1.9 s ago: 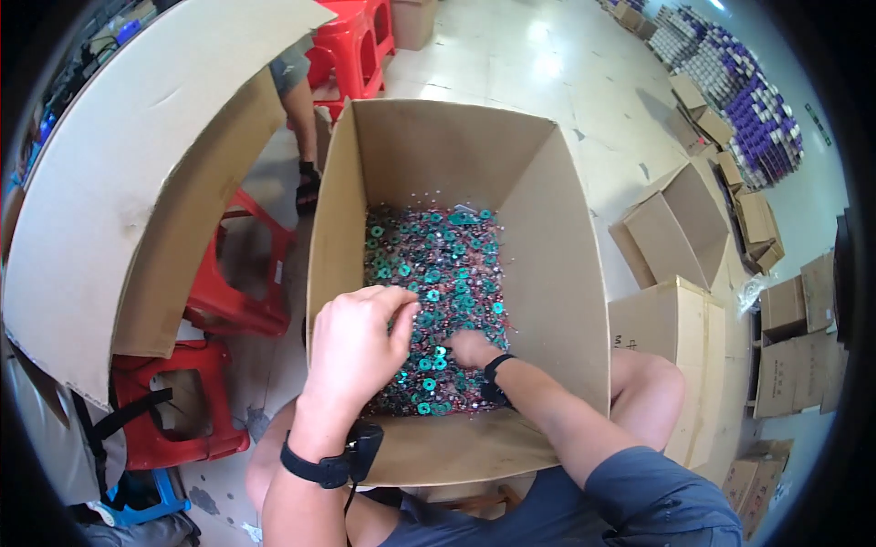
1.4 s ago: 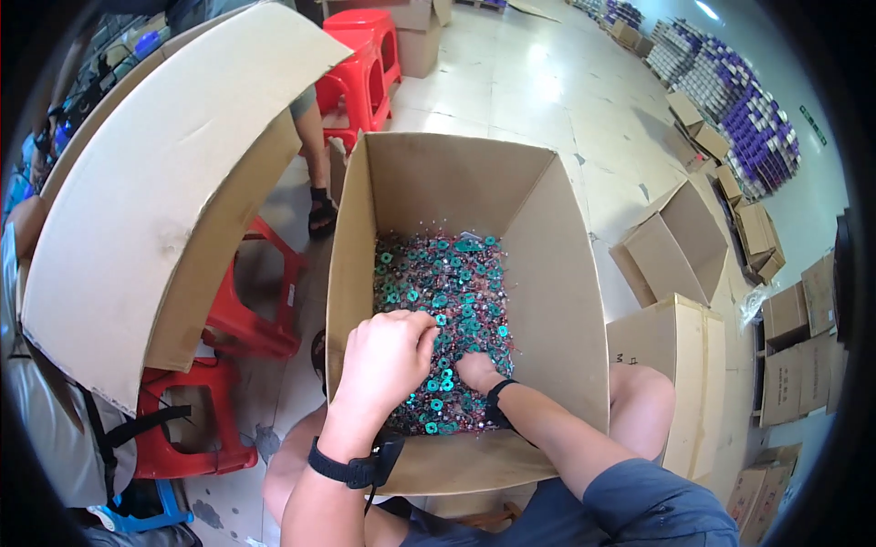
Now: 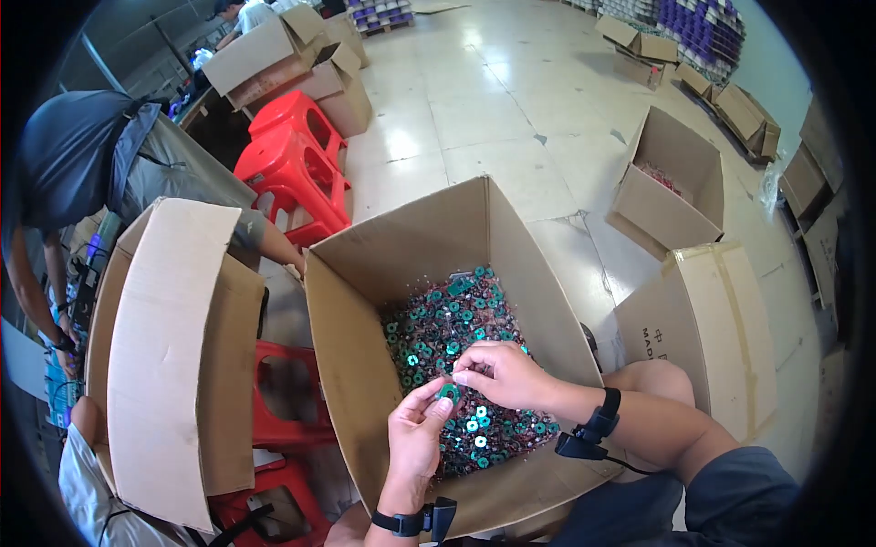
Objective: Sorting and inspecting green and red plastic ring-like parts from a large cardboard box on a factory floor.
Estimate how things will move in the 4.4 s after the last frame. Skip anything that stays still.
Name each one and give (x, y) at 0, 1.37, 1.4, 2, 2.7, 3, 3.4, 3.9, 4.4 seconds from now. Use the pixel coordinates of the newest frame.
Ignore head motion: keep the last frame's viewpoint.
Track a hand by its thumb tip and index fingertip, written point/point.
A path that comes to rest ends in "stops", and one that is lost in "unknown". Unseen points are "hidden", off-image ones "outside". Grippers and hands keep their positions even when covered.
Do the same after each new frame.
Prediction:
open cardboard box of red parts: (668, 185) (668, 185) (668, 185) (668, 185) (668, 185) (668, 185) (647, 185) (564, 192) (556, 200)
green ring part: (448, 394) (438, 406) (439, 407) (432, 405) hidden hidden hidden (444, 412) (447, 406)
left hand: (448, 401)/(443, 380) (441, 415)/(425, 394) (440, 415)/(424, 395) (433, 415)/(417, 395) (413, 423)/(406, 408) (407, 417)/(401, 404) (410, 424)/(402, 410) (442, 418)/(435, 400) (442, 413)/(441, 387)
right hand: (459, 373)/(462, 369) (453, 391)/(461, 389) (454, 391)/(462, 389) (444, 389)/(454, 387) (637, 212)/(646, 208) (645, 210)/(661, 187) (606, 211)/(611, 204) (556, 261)/(564, 258) (592, 490)/(572, 440)

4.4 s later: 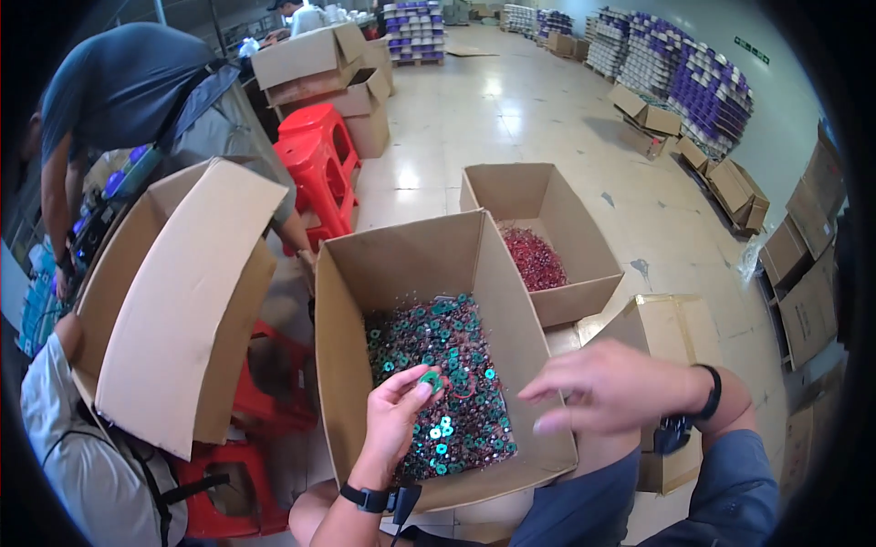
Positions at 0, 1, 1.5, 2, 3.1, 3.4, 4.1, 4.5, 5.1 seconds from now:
green ring part: (430, 382) (431, 372) (435, 370) (436, 374) (386, 368) (389, 374) (609, 302) (656, 312) (657, 312)
left hand: (426, 386)/(427, 366) (427, 379)/(424, 357) (433, 380)/(429, 358) (433, 382)/(428, 361) (384, 369)/(378, 358) (387, 375)/(382, 364) (380, 384)/(377, 372) (381, 381)/(381, 369) (402, 375)/(399, 368)
right hand: (548, 436)/(533, 399) (445, 361)/(451, 361) (445, 360)/(453, 364) (443, 367)/(450, 371) (469, 343)/(470, 353) (532, 255)/(558, 244) (600, 308)/(603, 297) (653, 305)/(660, 312) (495, 454)/(494, 447)

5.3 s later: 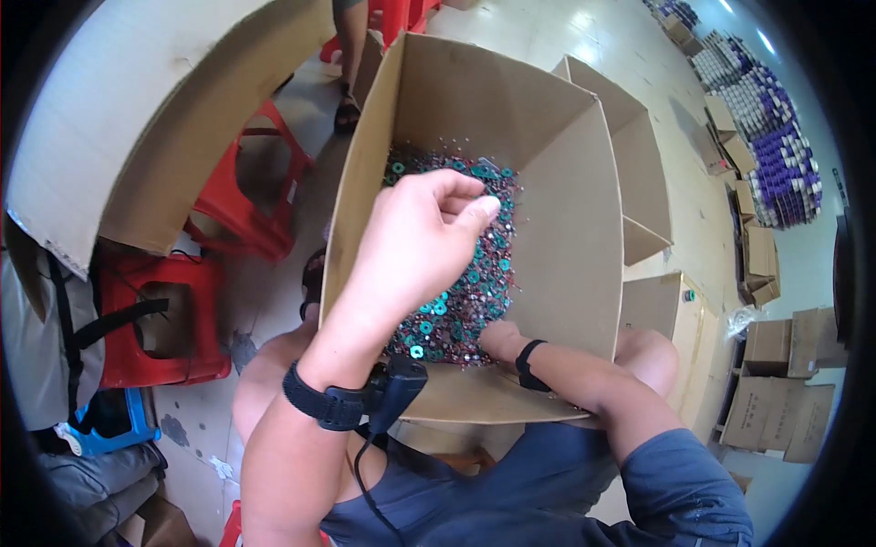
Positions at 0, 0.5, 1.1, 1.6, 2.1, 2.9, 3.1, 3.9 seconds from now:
left hand: (489, 208)/(476, 198) (501, 221)/(491, 209) (452, 208)/(453, 226) (504, 260)/(494, 218) (507, 239)/(502, 206) (508, 250)/(504, 222) (509, 251)/(502, 221) (476, 244)/(471, 223)
right hand: (489, 346)/(490, 344) (494, 338)/(495, 335) (517, 239)/(498, 265) (592, 208)/(575, 232) (537, 239)/(536, 231) (530, 232)/(533, 238) (530, 233)/(529, 245) (505, 224)/(506, 230)

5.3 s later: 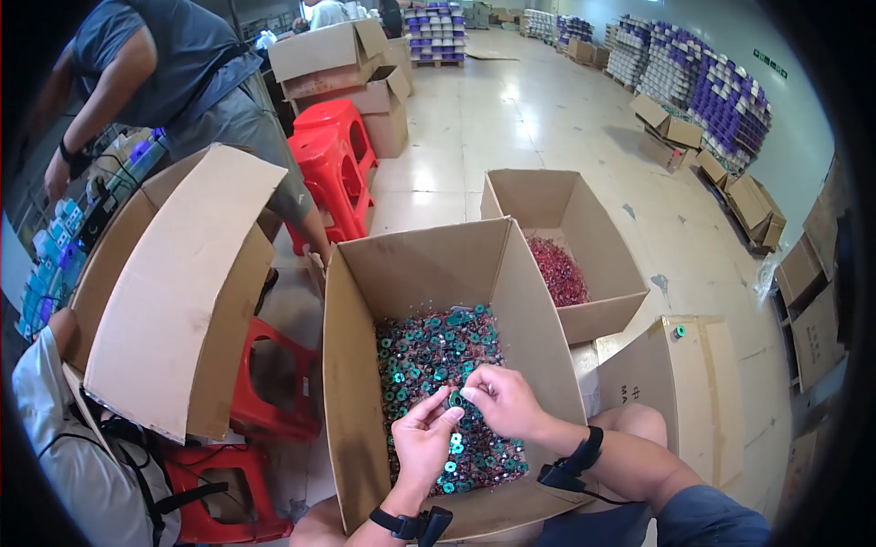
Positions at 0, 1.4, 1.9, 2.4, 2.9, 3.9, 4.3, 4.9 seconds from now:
green ring part: (457, 398) (459, 403) (498, 391) (454, 405) hidden hidden hidden (683, 355)
left hand: (461, 412)/(449, 388) (452, 418)/(442, 392) (492, 400)/(483, 378) (454, 414)/(441, 401) (406, 494)/(389, 477) (707, 434)/(711, 427) (724, 434)/(728, 426) (460, 460)/(468, 448)
right hand: (466, 388)/(473, 391) (466, 393)/(472, 392) (503, 377)/(508, 381) (468, 383)/(473, 385) (443, 465)/(439, 463) (670, 433)/(685, 414) (683, 441)/(694, 431) (674, 356)/(682, 345)

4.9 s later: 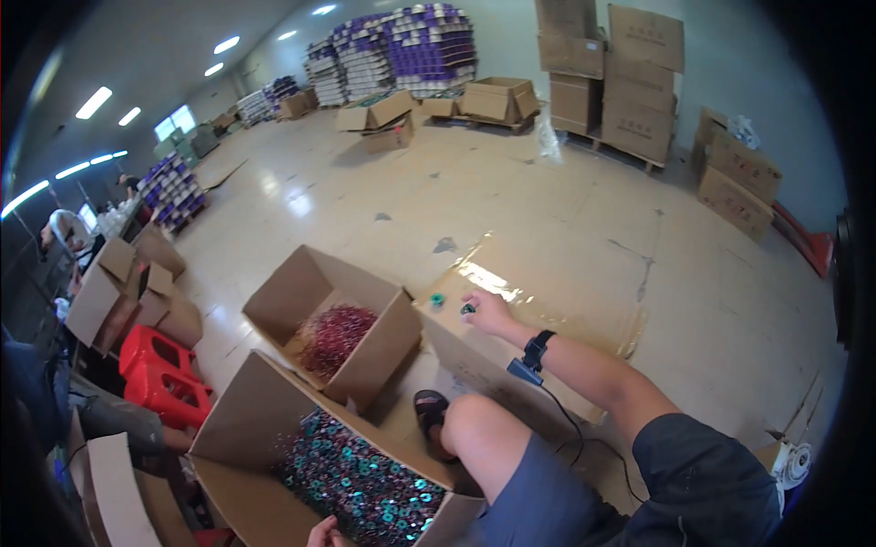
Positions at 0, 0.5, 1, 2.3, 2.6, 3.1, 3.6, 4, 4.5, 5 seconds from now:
green ring part: hidden hidden hidden hidden hidden hidden hidden hidden (283, 512) (317, 501)
left hand: (334, 532)/(333, 521) outside/(271, 540) unknown
right hand: (465, 316)/(466, 300) (450, 302)/(443, 273) unknown

